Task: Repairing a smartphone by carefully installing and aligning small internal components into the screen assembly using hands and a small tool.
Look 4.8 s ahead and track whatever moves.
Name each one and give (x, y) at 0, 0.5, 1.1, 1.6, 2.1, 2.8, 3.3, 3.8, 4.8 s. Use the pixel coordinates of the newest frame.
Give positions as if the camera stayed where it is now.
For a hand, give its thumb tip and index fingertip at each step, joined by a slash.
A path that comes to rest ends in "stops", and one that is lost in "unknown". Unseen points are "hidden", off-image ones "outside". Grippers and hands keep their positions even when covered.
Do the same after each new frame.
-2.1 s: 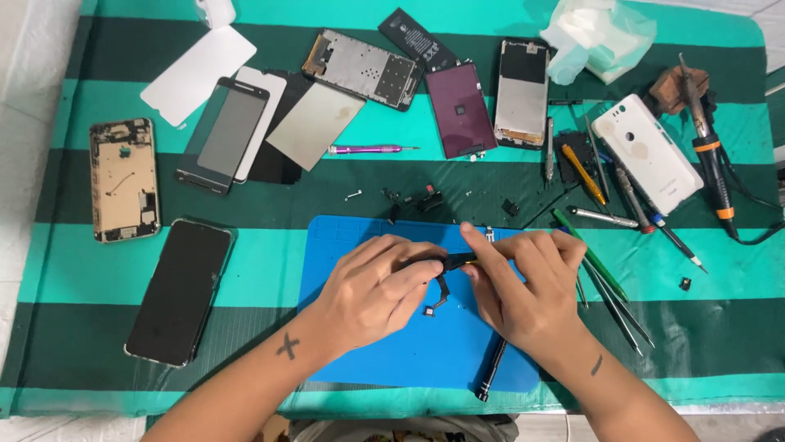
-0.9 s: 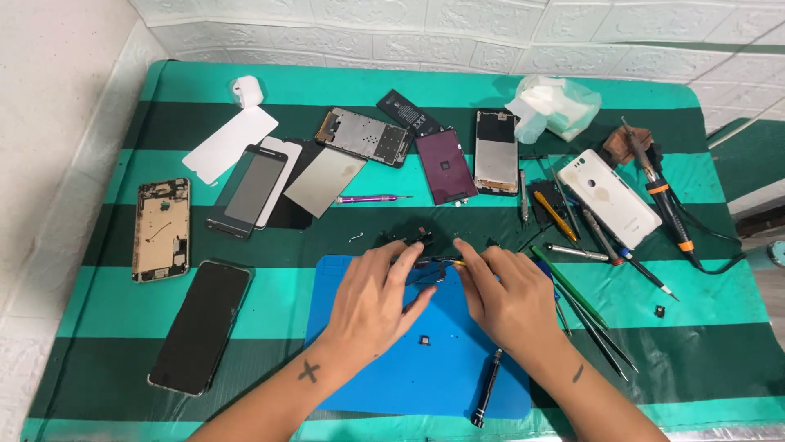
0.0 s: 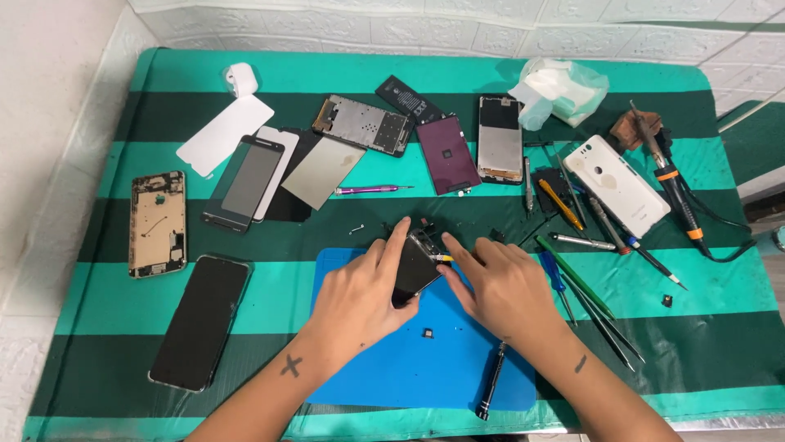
black phone screen assembly: (412, 268) (408, 268) (407, 271) (406, 273) (406, 275) (360, 305) (369, 301) (380, 325) (388, 336)
yellow-handled blade tool: (446, 258) (440, 256) (443, 260) (443, 261) (445, 261) (508, 219) (497, 222) (490, 228) (542, 237)
left hand: (407, 295)/(406, 220) (408, 297)/(397, 221) (407, 302)/(394, 225) (416, 307)/(395, 225) (416, 307)/(395, 225) (390, 280)/(395, 238) (346, 269)/(444, 309) (356, 300)/(341, 329) (387, 298)/(426, 277)
right hand: (450, 265)/(445, 242) (449, 258)/(441, 243) (455, 260)/(444, 245) (449, 268)/(447, 246) (455, 266)/(449, 247) (516, 229)/(511, 204) (504, 231)/(496, 205) (500, 236)/(489, 213) (531, 245)/(511, 229)

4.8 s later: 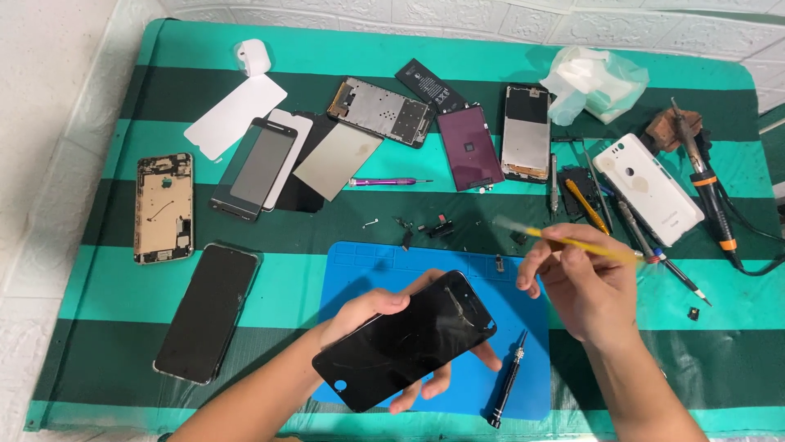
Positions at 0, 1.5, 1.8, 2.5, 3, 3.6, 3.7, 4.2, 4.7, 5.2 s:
black phone screen assembly: (405, 341) (422, 305) (430, 294) (430, 293) (430, 291) (427, 287) stops
yellow-handled blade tool: (579, 244) (573, 254) (585, 283) (556, 285) (548, 266) (533, 258) (532, 257) (532, 257) (532, 259) (527, 263)
left hand: (406, 301)/(448, 280) (461, 328)/(442, 262) (464, 330)/(450, 270) (455, 313)/(444, 272) (452, 312)/(450, 280) (450, 309)/(451, 277) (450, 308)/(452, 276) stops
right hand: (566, 252)/(544, 233) (561, 264)/(537, 269) (565, 284)/(539, 289) (533, 288)/(508, 289) (529, 271)/(507, 285) (513, 267)/(493, 278) (509, 265)/(488, 277) (502, 268)/(482, 277) (500, 267)/(479, 275) (486, 273)/(474, 271)

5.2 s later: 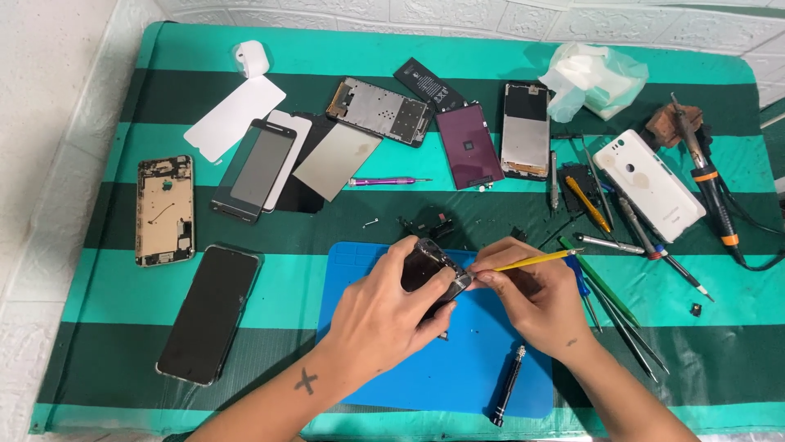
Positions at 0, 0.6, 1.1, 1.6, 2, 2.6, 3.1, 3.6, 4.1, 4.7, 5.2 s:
black phone screen assembly: (427, 285) (424, 279) (416, 274) (421, 278) (428, 284) (439, 306) (431, 293) (432, 311) (439, 323) (443, 347) (446, 325)
yellow-handled blade tool: (526, 263) (523, 271) (513, 304) (524, 304) (541, 289) (554, 242) (500, 282) (484, 312) (511, 276) (591, 263) (508, 257)
left hand: (450, 303)/(449, 272) (448, 298)/(448, 267) (444, 290)/(438, 255) (426, 277)/(441, 255) (432, 281)/(440, 261) (442, 294)/(443, 265) (435, 284)/(437, 239) (446, 297)/(449, 257) (448, 301)/(451, 259) (446, 316)/(459, 272) (443, 301)/(459, 261)
right hand: (485, 273)/(473, 271) (479, 275)/(469, 275) (473, 290)/(462, 276) (490, 286)/(472, 271) (508, 277)/(479, 273) (539, 241)/(508, 258) (491, 268)/(473, 249) (468, 282)/(465, 264) (489, 273)/(489, 268) (562, 276)/(549, 267) (462, 301)/(467, 248)

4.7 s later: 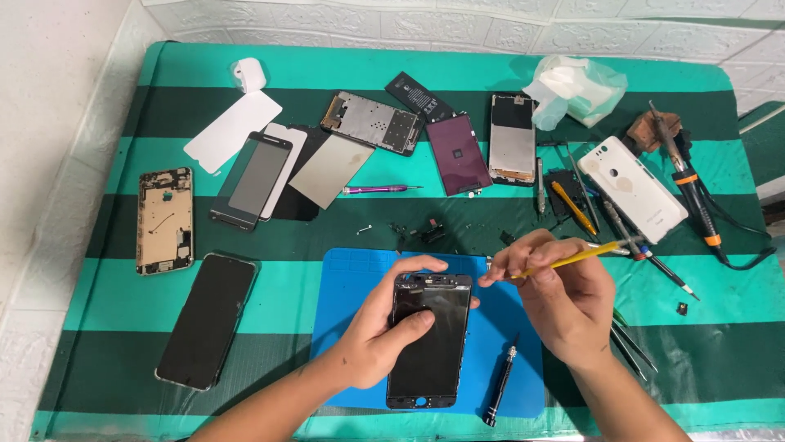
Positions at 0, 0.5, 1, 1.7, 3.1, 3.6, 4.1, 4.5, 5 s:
black phone screen assembly: (428, 341) (432, 323) (431, 325) (396, 312) (393, 319) stops
yellow-handled blade tool: (567, 260) (492, 258) (509, 257) (538, 309) hidden hidden hidden (513, 279) (513, 279)
small black flex cable: (400, 236) (400, 236) (400, 236) (400, 236) (400, 236) (392, 233) (432, 283) (443, 287) (437, 300)
left hand: (432, 313)/(445, 272) (430, 300)/(446, 262) (433, 298)/(439, 256) (383, 265)/(382, 264) (391, 277)/(381, 270) (373, 245)/(378, 232) (404, 278)/(411, 254) (411, 284)/(418, 268) (419, 299)/(423, 279)
right hand: (540, 273)/(528, 265) (451, 301)/(455, 250) (482, 262)/(465, 253) (540, 326)/(526, 296) (430, 240)/(430, 225) (410, 234)/(407, 234) (426, 275)/(439, 294) (447, 306)/(434, 294) (433, 293)/(443, 314)

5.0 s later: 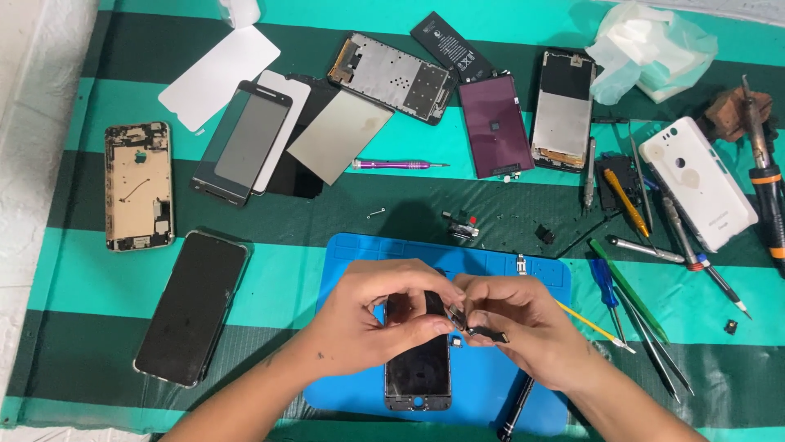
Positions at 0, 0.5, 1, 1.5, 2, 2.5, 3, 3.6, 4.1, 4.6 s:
small black flex cable: (472, 327) (491, 320) (462, 303) (468, 298) (471, 288) (454, 280) (448, 277) (446, 285) (448, 287) (452, 274)
left hand: (452, 328)/(459, 302) (457, 330)/(474, 316) (446, 300)/(454, 292) (452, 308)/(462, 292) (430, 276)/(458, 277) (436, 281)/(443, 278) (433, 284)/(440, 264) (443, 282)/(444, 280) (445, 292)/(451, 289) (397, 276)/(414, 255)
right hand: (465, 313)/(476, 337) (477, 321)/(461, 338) (470, 313)/(460, 279) (472, 308)/(469, 297) (477, 297)/(472, 291) (464, 303)/(459, 273) (464, 291)/(463, 276) (454, 303)/(455, 290) (457, 292)/(453, 279) (465, 282)/(463, 271)

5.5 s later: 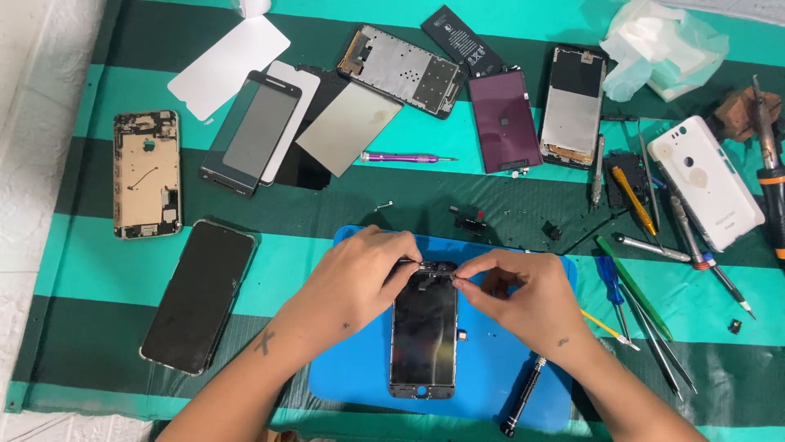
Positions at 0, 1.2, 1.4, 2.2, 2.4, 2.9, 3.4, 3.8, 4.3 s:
small black flex cable: (439, 275) (456, 286) (457, 288) (458, 294) (458, 294) (460, 295) (459, 293) (459, 292) (466, 288)
left hand: (406, 265)/(411, 271) (433, 277)/(464, 274) (437, 282)/(464, 278) (450, 306)/(465, 285) (449, 307)/(466, 283) (448, 306)/(462, 286) (450, 309)/(458, 288) (449, 308)/(457, 286) (439, 310)/(456, 278)
right hand: (467, 284)/(459, 276) (471, 302)/(475, 296) (472, 304)/(475, 295) (475, 316)/(477, 308) (475, 317)/(478, 310) (476, 320)/(479, 315) (475, 316)/(478, 311) (473, 311)/(476, 309) (492, 302)/(498, 309)

